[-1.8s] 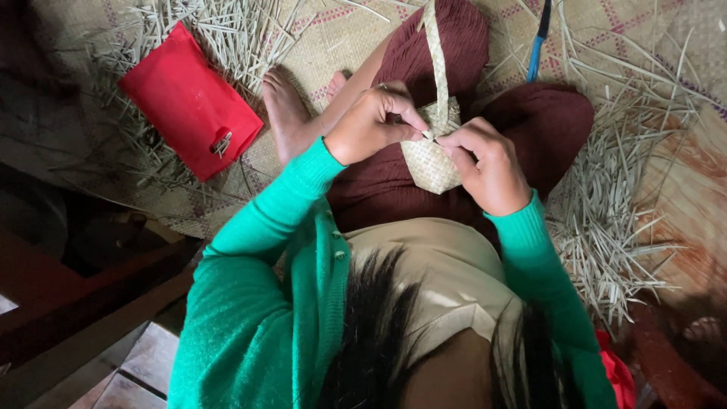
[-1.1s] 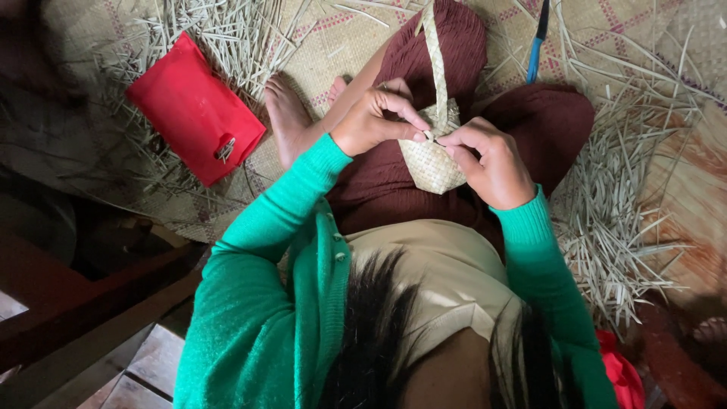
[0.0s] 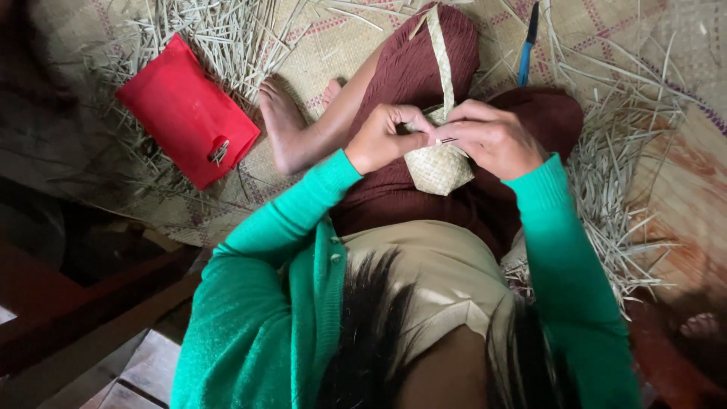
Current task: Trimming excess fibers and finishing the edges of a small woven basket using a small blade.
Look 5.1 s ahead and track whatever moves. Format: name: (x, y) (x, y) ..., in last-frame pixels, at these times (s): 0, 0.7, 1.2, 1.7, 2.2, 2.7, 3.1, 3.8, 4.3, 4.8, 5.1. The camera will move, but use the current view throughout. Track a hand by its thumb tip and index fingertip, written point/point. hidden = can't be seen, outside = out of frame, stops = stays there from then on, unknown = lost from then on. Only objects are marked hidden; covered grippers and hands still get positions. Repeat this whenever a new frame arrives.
small woven straw basket: (438, 162) (435, 153) (414, 162) (414, 164) (417, 168) (416, 166) (416, 170) (420, 163) (428, 105) (423, 109) (423, 114)
thin dark-handled metal tool: (453, 140) (475, 125) (476, 135) (474, 141) (468, 146) (462, 152) (448, 159) (475, 155) hidden hidden hidden
left hand: (433, 142)/(436, 140) (427, 132)/(433, 109) (419, 132)/(441, 99) (417, 134)/(442, 104) (422, 140)/(445, 108) (428, 140)/(439, 130) (428, 141)/(440, 127) (425, 148)/(436, 128) (433, 143)/(434, 125) (430, 142)/(434, 125) (430, 144)/(426, 131)
right hand: (451, 131)/(443, 138) (445, 127)/(444, 124) (444, 137)/(441, 132) (441, 143)/(441, 137) (449, 149)/(441, 146) (443, 142)/(439, 147) (441, 147)/(435, 150) (446, 153)/(450, 150) (445, 133)/(441, 131) (441, 137)/(445, 141) (436, 144)/(440, 145)

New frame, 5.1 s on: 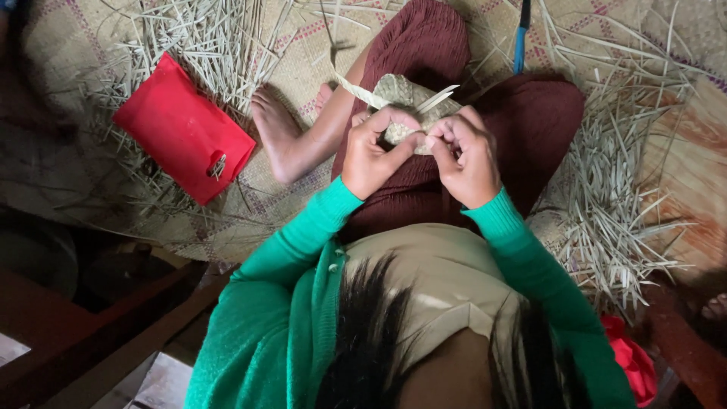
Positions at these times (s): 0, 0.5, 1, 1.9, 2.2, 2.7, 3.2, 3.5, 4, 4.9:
small woven straw basket: (412, 110) (415, 115) (421, 108) (422, 124) (423, 124) (418, 148) (415, 143) (416, 139) (419, 137) (414, 143)
thin dark-handled metal tool: hidden hidden (454, 143) (492, 146) (493, 147) (472, 148) (466, 150) (469, 151) (468, 153) (462, 160)
left hand: (423, 140)/(417, 128) (420, 146)/(410, 90) (422, 152)/(434, 128) (414, 147)/(416, 111) (411, 146)/(413, 108) (407, 151)/(415, 113) (386, 150)/(401, 142) (396, 162)/(408, 161) (402, 151)/(404, 149) (396, 161)/(395, 156)
right hand: (429, 139)/(433, 140) (430, 138)/(434, 139) (423, 148)/(433, 145) (441, 136)/(443, 145) (445, 133)/(452, 147) (429, 146)/(438, 152) (426, 155)/(429, 152) (426, 152)/(432, 154) (424, 149)/(432, 147) (422, 156)/(430, 158)

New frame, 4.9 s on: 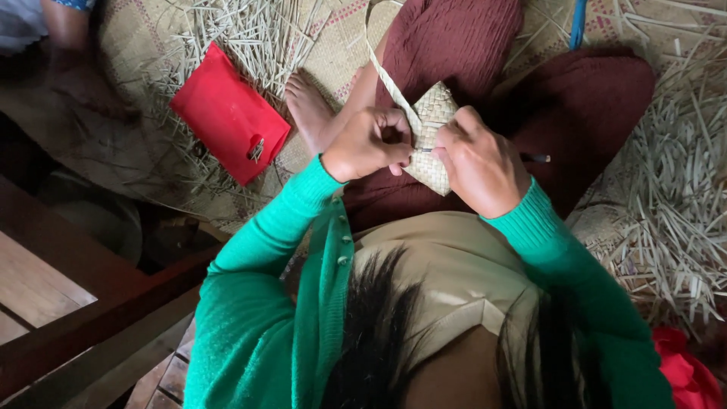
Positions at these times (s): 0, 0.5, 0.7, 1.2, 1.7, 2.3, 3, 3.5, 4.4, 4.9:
small woven straw basket: (432, 136) (436, 138) (435, 141) (439, 140) (441, 139) (445, 139) (461, 77) (476, 73) (489, 74) (477, 85)
thin dark-handled metal tool: (484, 155) (490, 160) (499, 161) (480, 152) (481, 153) (480, 153) (509, 145) (495, 167) (496, 163) hidden
left hand: (411, 155)/(410, 150) (409, 160)/(410, 158) (404, 156)/(406, 156) (417, 163)/(423, 153) (421, 151)/(423, 148) (426, 154)/(428, 153) (432, 109)/(384, 104) (468, 136)/(457, 100) (476, 146)/(471, 124) (475, 133)/(463, 107)
right hand: (440, 150)/(448, 152) (445, 155)/(451, 161) (457, 177)/(451, 154) (457, 182)/(458, 149) (458, 182)/(459, 151) (455, 183)/(460, 155) (473, 133)/(485, 132) (483, 136)/(491, 130) (493, 128)/(493, 133) (494, 116)/(491, 114)

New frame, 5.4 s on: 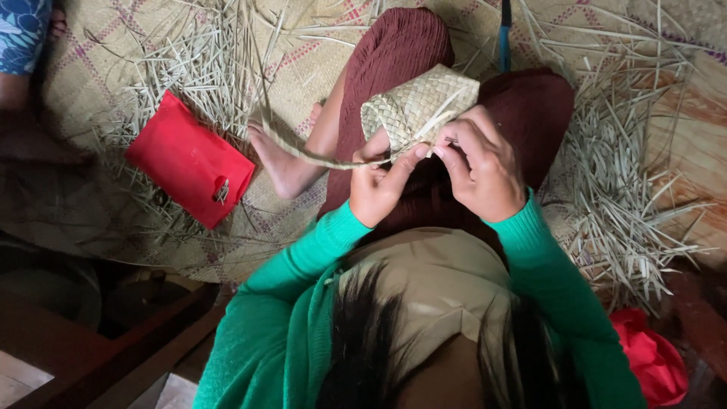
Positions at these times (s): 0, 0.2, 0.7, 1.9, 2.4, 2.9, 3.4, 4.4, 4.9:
small woven straw basket: (418, 110) (423, 114) (419, 111) (403, 118) (406, 119) (406, 118) (409, 116) (508, 73) (533, 29)
thin dark-handled metal tool: hidden hidden hidden hidden hidden hidden hidden (603, 92) outside
left hand: (424, 155)/(415, 131) (418, 159)/(409, 136) (427, 153)/(418, 128) (415, 155)/(400, 118) (415, 159)/(398, 119) (424, 152)/(407, 121) (410, 160)/(400, 136) (493, 95)/(494, 77) (555, 7)/(494, 35)
right hand: (435, 142)/(441, 142) (460, 128)/(464, 131) (433, 145)/(437, 144) (419, 144)/(418, 142) (421, 146)/(424, 145) (421, 143)/(426, 145) (436, 132)/(438, 134) (557, 79)/(576, 70) outside

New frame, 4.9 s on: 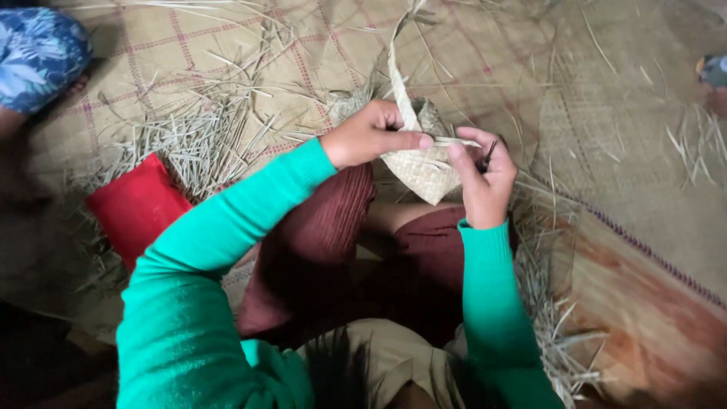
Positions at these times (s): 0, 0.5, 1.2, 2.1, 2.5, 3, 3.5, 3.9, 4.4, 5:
small woven straw basket: (424, 157) (420, 124) (423, 145) (379, 193) (381, 183) (377, 178) (375, 176) (370, 178) stops
thin dark-handled metal tool: (486, 160) (461, 173) hidden hidden hidden (421, 218) (414, 208) (407, 199) (404, 201) (400, 201)
left hand: (431, 143)/(391, 148) (421, 97)/(423, 96) (446, 113)/(414, 128) (374, 188)/(375, 181) (372, 186)/(362, 185) (370, 185)/(370, 181) (364, 183)/(364, 181) (352, 178)/(332, 127) (354, 187)/(357, 196) (346, 176)/(346, 172)
right hand: (452, 146)/(462, 132) (466, 136)/(469, 135) (445, 163)/(442, 172) (422, 174)/(417, 177) (402, 199)/(385, 189) (390, 197)/(378, 187) (386, 191)/(378, 185) (383, 188)/(372, 182) (371, 188)/(366, 192) (371, 190)/(361, 191)

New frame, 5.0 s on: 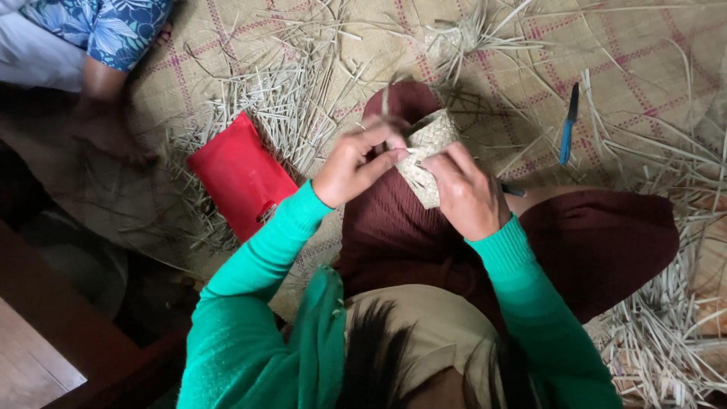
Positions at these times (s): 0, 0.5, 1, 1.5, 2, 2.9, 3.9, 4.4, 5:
thin dark-handled metal tool: (470, 177) (461, 177) (464, 175) (467, 176) (468, 175) (469, 175) (481, 182) (482, 187) (477, 183)
left hand: (406, 156)/(406, 152) (401, 167)/(399, 165) (403, 164)/(401, 162) (405, 167)/(399, 164) (408, 167)/(401, 165) (409, 170)/(401, 171) (413, 173)/(401, 179) stops
right hand: (435, 167)/(424, 169) (425, 165)/(429, 169) (427, 163)/(434, 167) (431, 170)/(437, 169) (432, 170)/(439, 169) (430, 169)/(432, 168) (441, 175)/(449, 187) (444, 175)/(444, 189) (437, 172)/(435, 183)

